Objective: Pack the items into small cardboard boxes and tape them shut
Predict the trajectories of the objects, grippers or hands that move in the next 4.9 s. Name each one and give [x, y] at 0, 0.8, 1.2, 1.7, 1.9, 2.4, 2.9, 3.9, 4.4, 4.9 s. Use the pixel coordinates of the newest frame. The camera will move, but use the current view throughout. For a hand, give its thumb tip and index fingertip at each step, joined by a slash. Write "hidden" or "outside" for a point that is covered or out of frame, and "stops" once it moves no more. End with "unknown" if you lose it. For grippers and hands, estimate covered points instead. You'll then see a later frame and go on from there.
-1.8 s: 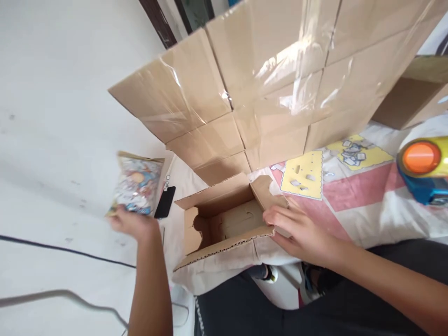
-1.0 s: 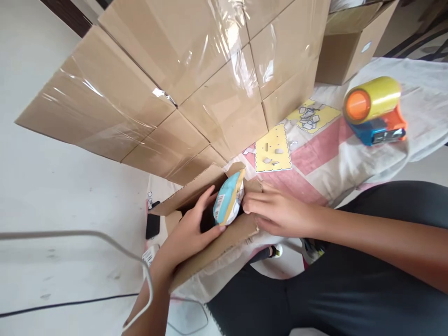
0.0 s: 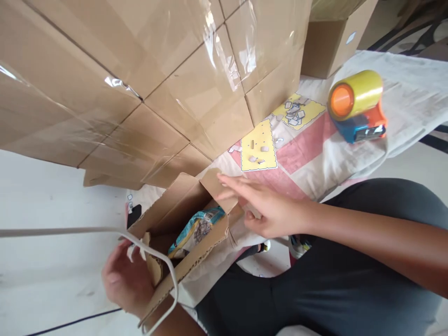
small cardboard box: [188, 238] [186, 227] [188, 221] [194, 203] [194, 202] [201, 194] [201, 187] [193, 189] [196, 193] [184, 209]
orange and blue tape dispenser with yellow roll: [357, 107] [357, 107] [357, 107] [353, 109] [331, 123] [266, 151] [232, 158] [250, 173] [251, 174] [256, 220]
right hand: [247, 214]/[216, 176] [210, 220]/[204, 173] [212, 210]/[202, 176] [341, 94]/[359, 74] [318, 117]/[325, 114] [261, 165]/[260, 138] [199, 183]/[209, 151] [238, 178]/[238, 166] [239, 188]/[240, 172] [237, 266]/[237, 239]

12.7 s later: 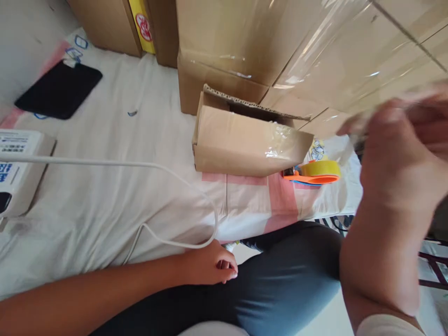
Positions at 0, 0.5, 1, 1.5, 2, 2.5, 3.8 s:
small cardboard box: [246, 138] [236, 140] [237, 136] [236, 137] [242, 139] [239, 139] [244, 142]
strip of clear tape: [350, 129] [278, 124] [267, 126] [267, 136] [273, 134] stops
left hand: [235, 275]/[235, 279] [225, 262]/[227, 267] [223, 267]/[227, 268] [231, 283]/[235, 280] [233, 265]/[238, 267] [215, 268]/[218, 268] [226, 264]/[228, 266]
right hand: [376, 109]/[387, 103] [272, 116]/[279, 112] [277, 116]/[298, 69] [279, 170]/[268, 153] [327, 165]/[322, 156] [270, 131]/[261, 112] [308, 171]/[335, 147]

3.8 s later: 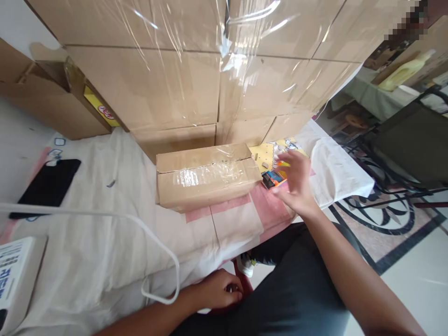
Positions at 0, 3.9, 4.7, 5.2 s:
small cardboard box: [53, 98] hidden [223, 171] [223, 171]
yellow snack carton: [102, 107] [102, 107] [182, 200] [179, 204]
right hand: [268, 184]/[284, 154] [180, 308]/[182, 314] [191, 258]/[174, 241] [189, 249]/[171, 232]

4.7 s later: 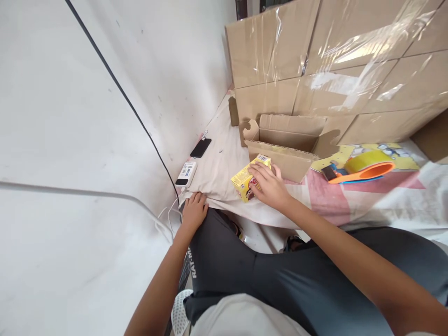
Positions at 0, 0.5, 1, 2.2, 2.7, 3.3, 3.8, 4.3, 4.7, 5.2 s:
small cardboard box: [283, 147] [283, 147] [283, 147] [279, 157] [275, 159] [277, 155] [278, 150] [279, 145] stops
yellow snack carton: [250, 177] [249, 177] [246, 155] [276, 149] [273, 149] [275, 149] [277, 139] [278, 135] [278, 135] hidden
left hand: [207, 204]/[208, 197] [220, 196]/[216, 191] [243, 209]/[239, 208] [272, 175]/[276, 177] [267, 176]/[269, 180] [269, 168]/[271, 174] unknown
right hand: [253, 183]/[248, 170] [253, 181]/[247, 168] [263, 164]/[254, 149] [290, 149]/[278, 143] [287, 150]/[275, 144] [290, 150]/[277, 145] [293, 139]/[288, 128] [339, 137]/[313, 140] [315, 148]/[321, 128] [360, 145]/[375, 146]

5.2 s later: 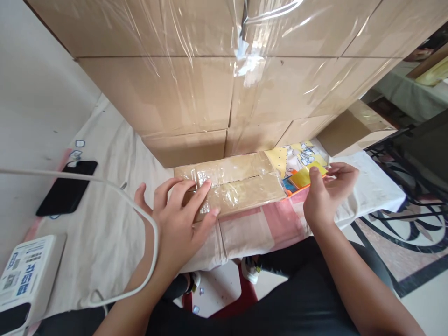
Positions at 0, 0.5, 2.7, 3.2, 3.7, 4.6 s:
small cardboard box: [227, 185] [228, 185] [211, 183] stops
orange and blue tape dispenser with yellow roll: [302, 181] [303, 175] hidden [325, 194] [318, 196] hidden
left hand: [211, 208]/[213, 183] [221, 212]/[214, 185] [283, 261]/[287, 263] [287, 267]/[287, 276] [283, 261]/[280, 269] [279, 255]/[275, 267]
right hand: [314, 168]/[326, 168] [303, 169]/[301, 174] unknown

